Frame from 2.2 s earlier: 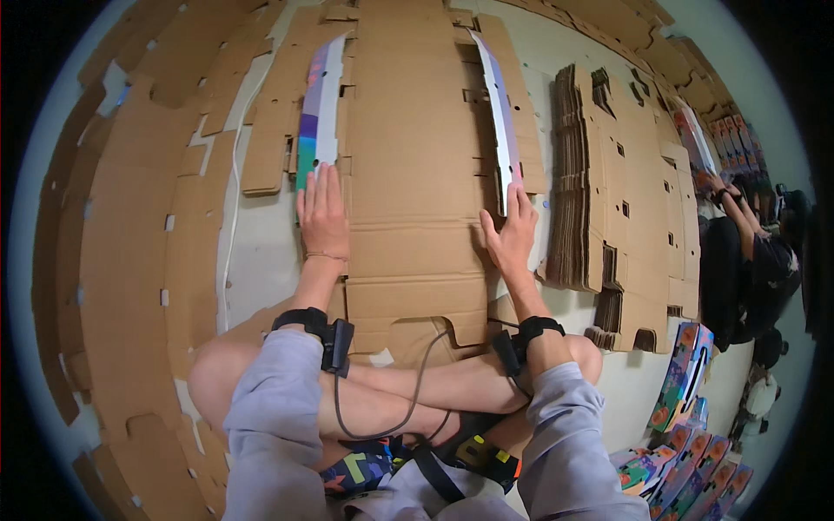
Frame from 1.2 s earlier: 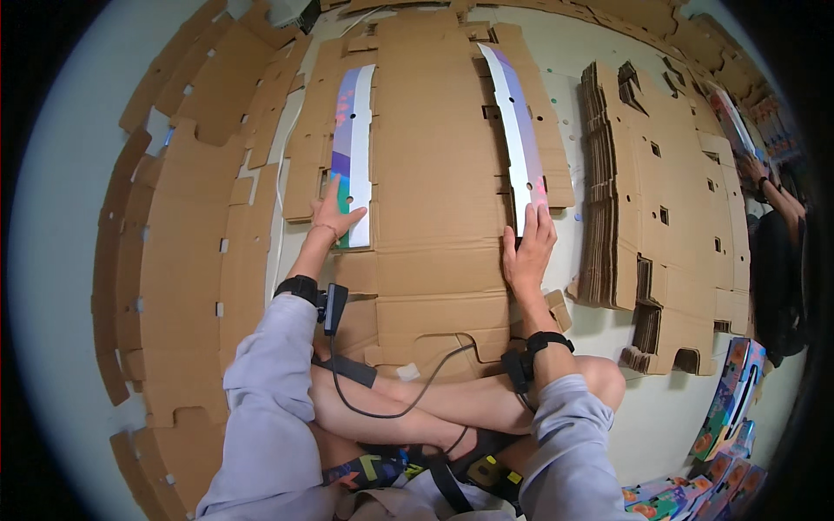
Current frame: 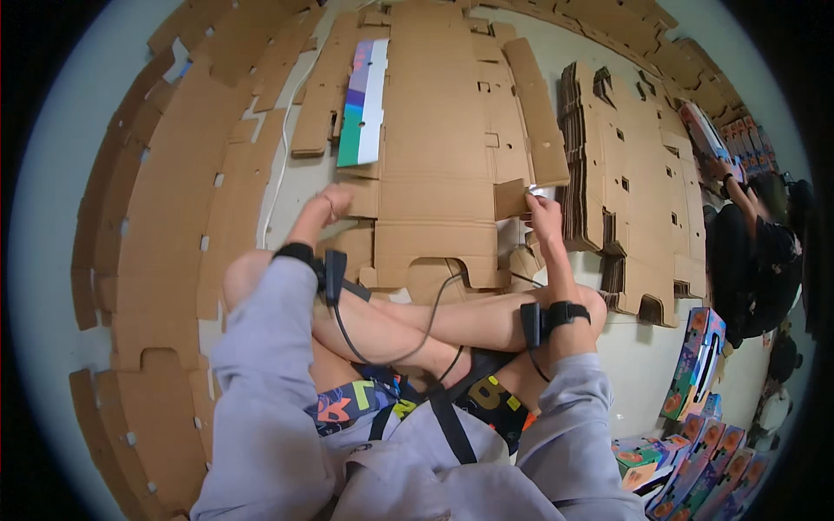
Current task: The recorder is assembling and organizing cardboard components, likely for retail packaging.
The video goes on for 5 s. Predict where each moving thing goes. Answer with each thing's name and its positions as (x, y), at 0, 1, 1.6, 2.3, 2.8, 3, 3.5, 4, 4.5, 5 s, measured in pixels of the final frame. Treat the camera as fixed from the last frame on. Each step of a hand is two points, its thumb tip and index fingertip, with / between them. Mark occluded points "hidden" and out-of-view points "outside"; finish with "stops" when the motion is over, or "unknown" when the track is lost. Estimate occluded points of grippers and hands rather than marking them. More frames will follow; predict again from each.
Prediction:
cardboard box blank with pink printed end: (437, 124) (434, 107) (439, 106) (438, 108) (440, 97) (440, 103) (433, 104) (432, 106) (436, 107) (434, 128)
left hand: (348, 195)/(342, 203) (398, 183)/(397, 176) (399, 171)/(337, 145) (400, 183)/(386, 184) (405, 181)/(386, 167) (392, 169)/(393, 181) (401, 202)/(395, 207) (402, 196)/(403, 199) (394, 194)/(380, 179) (320, 167)/(312, 154)
right hand: (524, 192)/(520, 199) (502, 203)/(503, 191) (493, 179)/(485, 195) (475, 183)/(491, 194) (485, 182)/(501, 176) (494, 188)/(488, 196) (501, 208)/(492, 212) (507, 201)/(495, 205) (492, 199)/(505, 184) (548, 193)/(569, 186)

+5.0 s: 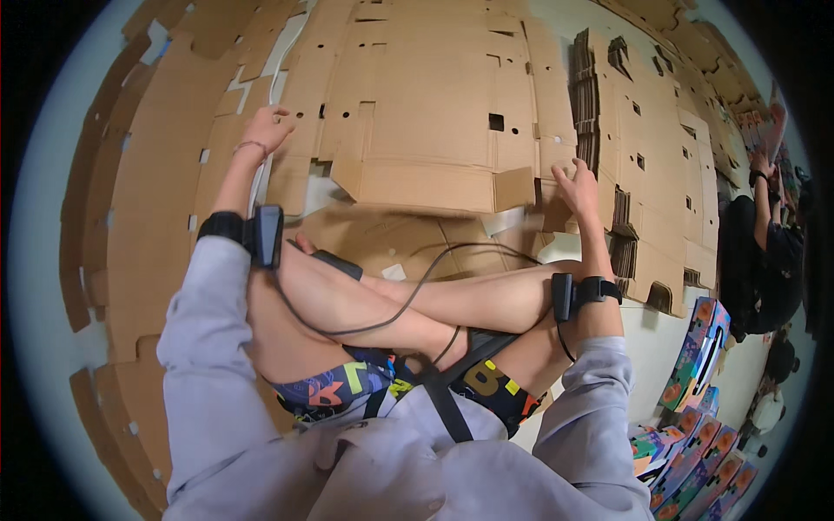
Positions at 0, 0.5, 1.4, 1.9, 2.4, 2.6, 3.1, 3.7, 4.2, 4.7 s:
cardboard box blank with pink printed end: (430, 89) (432, 82) (689, 158) (675, 170) (675, 160) (673, 157) (667, 156) (652, 141) stops
cardboard box blank with blue printed end: hidden hidden (421, 37) (421, 37) (421, 37) (421, 37) (421, 37) (421, 37) (421, 37) (416, 55)
stack of flat cardboard box blanks: (422, 44) (422, 44) (422, 44) (422, 44) (422, 44) (422, 44) (422, 44) (422, 44) (422, 44) (415, 63)
left hand: (303, 135)/(296, 120) (293, 117)/(286, 124) (602, 93)/(589, 71) (578, 160)/(585, 142) (594, 167)/(598, 155) (587, 174)/(592, 159) (558, 160)/(562, 144) (363, 150)/(360, 136) (369, 167)/(361, 136) (369, 173)/(346, 128)
right hand: (554, 162)/(577, 155) (551, 159)/(557, 140) (689, 222)/(697, 228) (620, 258)/(643, 254) (624, 259)/(642, 255) (623, 262)/(641, 260) (613, 263)/(647, 261) (620, 261)/(645, 251) (465, 187)/(479, 138) (471, 154)/(491, 141)

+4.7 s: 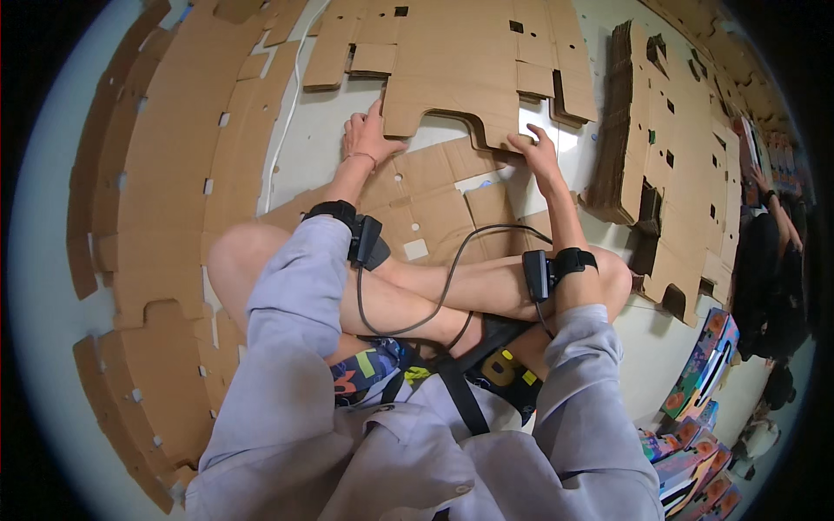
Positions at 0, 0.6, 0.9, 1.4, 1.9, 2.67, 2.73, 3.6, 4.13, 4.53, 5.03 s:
cardboard box blank with blue printed end: (456, 33) (462, 17) (461, 37) (463, 39) (463, 26) (464, 39) (463, 40) (468, 51) (468, 63) stops
stack of flat cardboard box blanks: (456, 40) (464, 22) (460, 43) (455, 152) stops
left hand: (401, 147)/(380, 100) (397, 110)/(376, 78) (394, 178)/(378, 149) (397, 158)/(383, 133) (395, 114)/(342, 91) (419, 124)/(403, 111) (418, 123)/(402, 112) (420, 82)/(407, 99) (420, 80)/(396, 85) (420, 81)/(397, 72) (427, 86)/(412, 61)
right hand: (508, 139)/(528, 127) (548, 109)/(540, 114) (531, 174)/(542, 176) (527, 187)/(545, 159) (551, 143)/(545, 136) (523, 156)/(527, 143) (524, 156)/(529, 145) (526, 99)/(534, 127) (519, 95)/(535, 110) (519, 96)/(535, 102) (515, 98)/(521, 93)

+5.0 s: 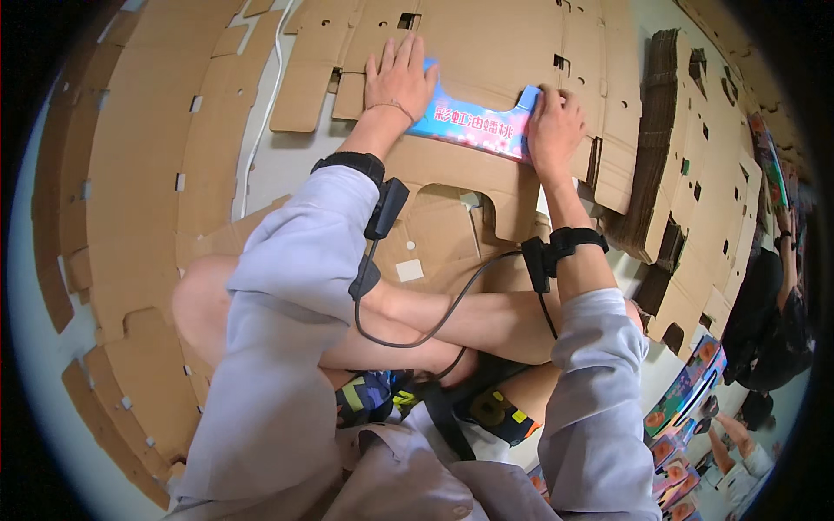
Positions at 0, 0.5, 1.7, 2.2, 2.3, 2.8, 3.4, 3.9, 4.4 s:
cardboard box blank with blue printed end: (485, 39) (486, 32) (494, 34) outside (504, 4) (513, 20) (479, 56) stops
left hand: (433, 68)/(417, 36) (430, 72)/(412, 41) (390, 85)/(383, 88) (404, 77)/(377, 44) (410, 80)/(390, 49) (426, 81)/(403, 46) (418, 157)/(349, 131) (394, 137)/(407, 153) (409, 143)/(404, 153)
right hand: (538, 95)/(545, 89) (515, 107)/(546, 82) (544, 139)/(549, 145) (557, 144)/(562, 117) (558, 146)/(563, 119) (620, 181)/(598, 172) (562, 181)/(601, 178) (582, 175)/(541, 174) (547, 175)/(533, 182)

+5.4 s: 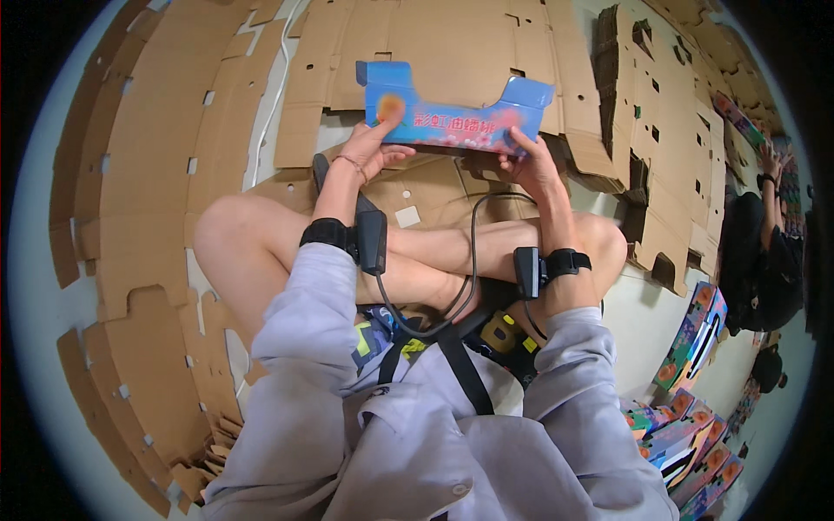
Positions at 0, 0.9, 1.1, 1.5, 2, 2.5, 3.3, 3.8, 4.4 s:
cardboard box blank with blue printed end: (446, 49) (452, 36) (453, 30) (449, 31) (445, 33) (447, 35) (433, 20) (433, 27) (440, 60)
left hand: (401, 110)/(402, 120) (412, 105)/(400, 100) (409, 100)/(386, 95) (408, 101)/(407, 110) (397, 104)/(399, 111) (398, 106)/(399, 113) (414, 98)/(419, 92) (414, 119)/(416, 114) (324, 160)/(329, 125)
right hand: (514, 127)/(504, 131) (516, 120)/(522, 116) (522, 118)/(525, 118) (525, 120)/(515, 127) (512, 122)/(504, 129) (510, 123)/(502, 134) (491, 136)/(481, 120) (582, 123)/(573, 115) (604, 147)/(592, 133)

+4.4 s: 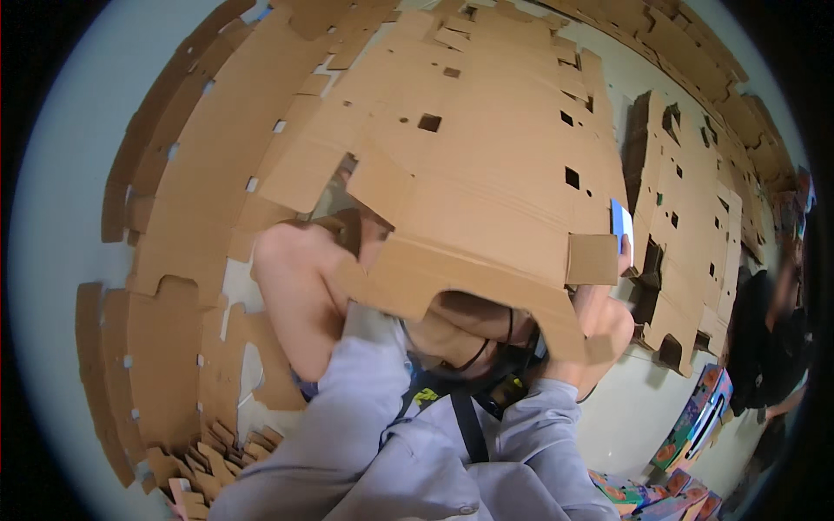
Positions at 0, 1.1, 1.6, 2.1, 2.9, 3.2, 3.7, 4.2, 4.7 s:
cardboard box blank with blue printed end: (495, 143) (514, 141) (506, 131) (500, 123) (518, 115) (511, 117) (601, 29) (535, 78) (494, 106)
left hand: (385, 213)/(394, 183) (452, 176)/(457, 144) (427, 159)/(416, 127) (407, 142)/(402, 116) (396, 126)/(409, 125) (399, 119)/(416, 115) (284, 57)/(324, 25) (360, 109)/(408, 98) (432, 138)/(438, 131)
right hand: (627, 234)/(618, 221) (551, 213)/(578, 193) (549, 214)/(573, 198) (541, 210)/(566, 195) (583, 211)/(601, 189) (604, 197)/(602, 173) (761, 206)/(757, 185) (542, 272)/(532, 265) (583, 186)/(548, 185)

